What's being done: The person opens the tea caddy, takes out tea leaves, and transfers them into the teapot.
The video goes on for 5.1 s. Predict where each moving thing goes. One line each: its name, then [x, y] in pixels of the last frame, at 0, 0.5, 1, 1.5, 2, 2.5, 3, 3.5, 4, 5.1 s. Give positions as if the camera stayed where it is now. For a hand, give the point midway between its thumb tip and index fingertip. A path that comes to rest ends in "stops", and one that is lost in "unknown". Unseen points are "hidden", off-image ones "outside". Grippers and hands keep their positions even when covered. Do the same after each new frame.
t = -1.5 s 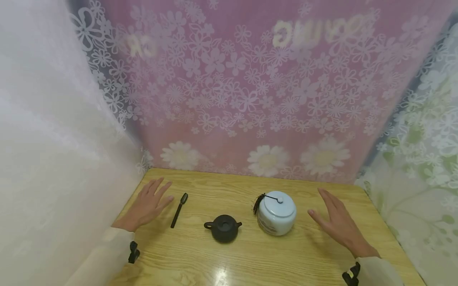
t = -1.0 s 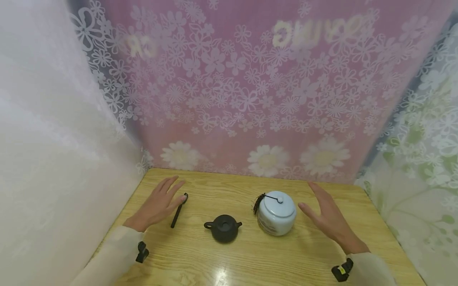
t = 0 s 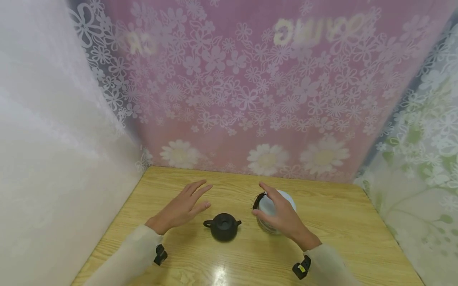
small black teapot lid: [224, 223] [224, 223] [224, 223] [224, 223] [224, 223] [224, 222] [219, 210] [208, 204] [205, 208] [202, 211]
left hand: [216, 194] [227, 204] [232, 211] [233, 218] [233, 219] [233, 217] [227, 208] [216, 202] [212, 205] [216, 199]
right hand: [261, 196] [245, 206] [239, 213] [236, 219] [234, 223] [234, 222] [234, 223] [234, 223] [234, 223] [236, 215]

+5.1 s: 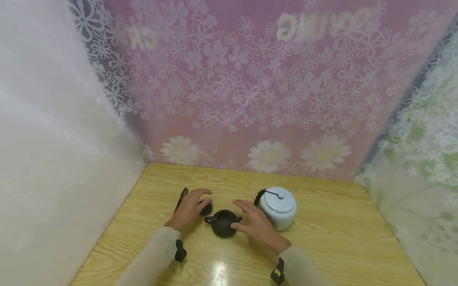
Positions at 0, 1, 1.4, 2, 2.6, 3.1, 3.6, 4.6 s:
left hand: [217, 196] [261, 179] [277, 180] [289, 190] [292, 200] [290, 198] stops
right hand: [237, 212] [278, 184] [288, 187] [290, 196] [288, 201] stops

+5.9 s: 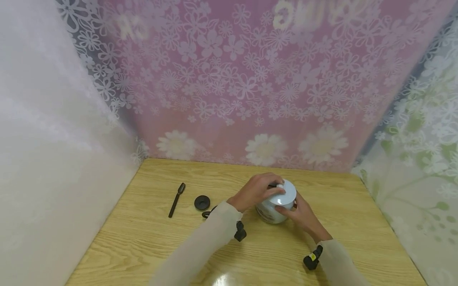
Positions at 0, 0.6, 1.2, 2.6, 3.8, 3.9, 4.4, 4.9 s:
white ceramic caddy lid with tassel: [282, 193] [274, 214] [267, 246] stops
left hand: [289, 189] [282, 211] [276, 242] [221, 204] [183, 211] [181, 210] [172, 208] [167, 195]

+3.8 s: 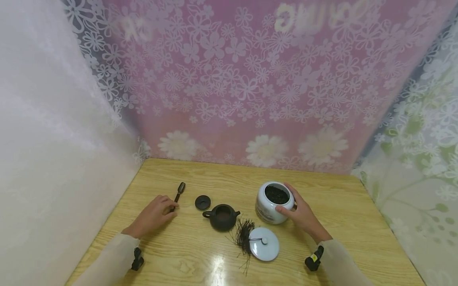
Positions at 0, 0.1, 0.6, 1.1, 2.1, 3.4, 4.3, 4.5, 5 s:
dark tea scoop: [177, 198] [177, 198] [177, 199] [173, 195] [206, 175] [263, 184] [265, 190] stops
left hand: [184, 210] [182, 210] [173, 208] [168, 195] [200, 173] [258, 178] [269, 189] [272, 192] [272, 191]

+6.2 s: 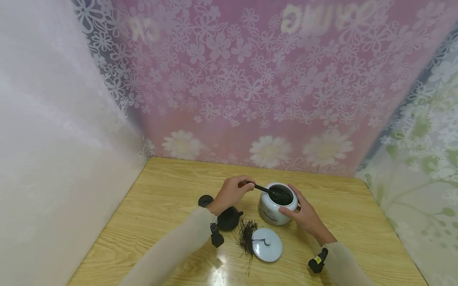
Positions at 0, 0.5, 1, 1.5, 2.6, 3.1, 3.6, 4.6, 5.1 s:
dark tea scoop: [263, 189] [254, 186] [230, 184] [211, 196] [212, 198] [219, 198] [254, 186] [269, 185] [269, 189]
left hand: [259, 184] [247, 180] [222, 179] [203, 190] [207, 193] [211, 191] [244, 179] [271, 183] [273, 189]

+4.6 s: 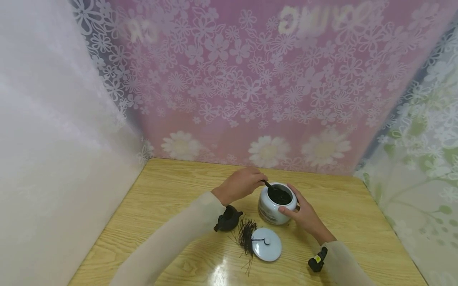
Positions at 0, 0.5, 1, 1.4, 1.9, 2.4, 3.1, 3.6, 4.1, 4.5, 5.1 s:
dark tea scoop: [268, 185] [268, 189] [267, 190] [265, 189] [260, 187] [250, 184] [220, 194] [211, 205] [213, 204] [214, 200] [208, 204]
left hand: [270, 183] [272, 189] [269, 187] [263, 184] [254, 181] [241, 178] [211, 189] [205, 199] [208, 199] [208, 196] [198, 198]

